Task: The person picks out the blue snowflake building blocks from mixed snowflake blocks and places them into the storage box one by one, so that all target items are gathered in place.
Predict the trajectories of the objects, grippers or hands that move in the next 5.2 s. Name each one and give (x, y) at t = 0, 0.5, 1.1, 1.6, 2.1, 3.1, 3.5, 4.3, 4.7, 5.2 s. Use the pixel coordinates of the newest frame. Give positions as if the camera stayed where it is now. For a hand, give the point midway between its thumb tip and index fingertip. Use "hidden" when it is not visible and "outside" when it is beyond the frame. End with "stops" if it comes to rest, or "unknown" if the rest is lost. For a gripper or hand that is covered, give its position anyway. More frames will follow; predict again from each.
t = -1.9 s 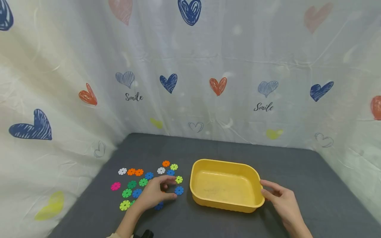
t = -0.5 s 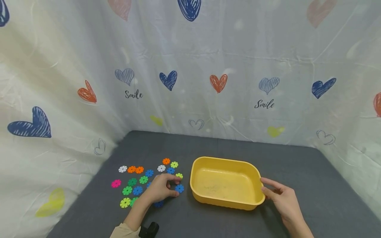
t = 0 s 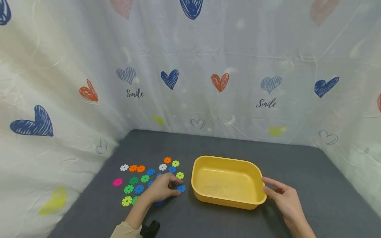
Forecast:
blue snowflake block: (181, 188) (180, 189) (180, 191) (178, 190) (177, 192) (177, 184) (177, 178) (192, 170) (206, 172) (229, 178)
left hand: (182, 190) (179, 191) (181, 191) (178, 190) (178, 192) (178, 186) (178, 180) (192, 172) (207, 174) (230, 179)

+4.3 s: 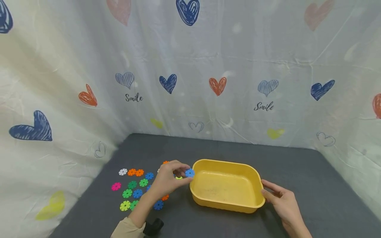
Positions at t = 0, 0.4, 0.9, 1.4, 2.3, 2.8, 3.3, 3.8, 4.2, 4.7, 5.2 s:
blue snowflake block: (190, 173) (205, 175) (228, 181) (239, 187) (243, 187) (242, 186) (244, 186) stops
left hand: (191, 175) (205, 178) (228, 183) (240, 189) (243, 189) stops

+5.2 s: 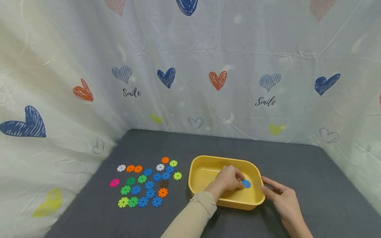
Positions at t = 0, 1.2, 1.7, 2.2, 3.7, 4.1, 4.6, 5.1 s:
left hand: (243, 184) (240, 181) (236, 178) (234, 178) (169, 174) (152, 192) (155, 197) (156, 200)

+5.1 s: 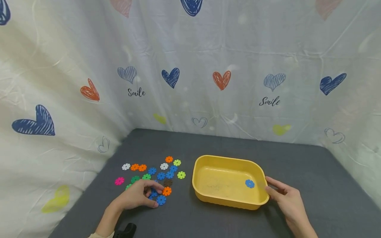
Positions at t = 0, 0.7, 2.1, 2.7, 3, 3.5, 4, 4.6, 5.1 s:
blue snowflake block: (161, 200) (161, 200) (161, 200) (160, 198) (160, 196) (160, 192) (161, 187) (171, 184) (189, 175)
left hand: (160, 198) (161, 199) (160, 202) (159, 200) (159, 198) (160, 194) (161, 188) (171, 186) (190, 177)

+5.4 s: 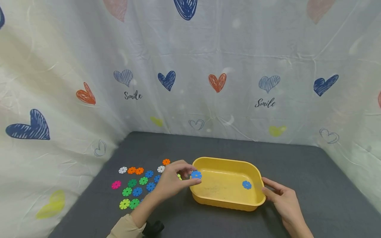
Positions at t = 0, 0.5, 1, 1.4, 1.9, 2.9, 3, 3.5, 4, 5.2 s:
blue snowflake block: (196, 175) (212, 175) (224, 176) (231, 178) (233, 178) (237, 182) stops
left hand: (197, 177) (214, 178) (226, 179) (233, 181) (235, 180) (235, 182) (235, 183) (234, 185) (235, 185) (232, 184)

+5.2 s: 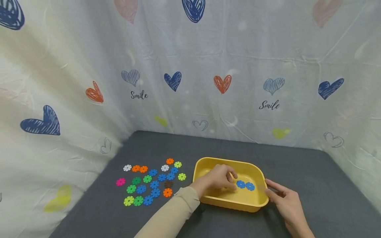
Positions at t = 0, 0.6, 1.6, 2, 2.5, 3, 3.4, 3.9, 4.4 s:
left hand: (235, 185) (232, 181) (194, 168) (172, 170) (149, 172) (144, 182) (145, 189) (146, 195) (148, 201)

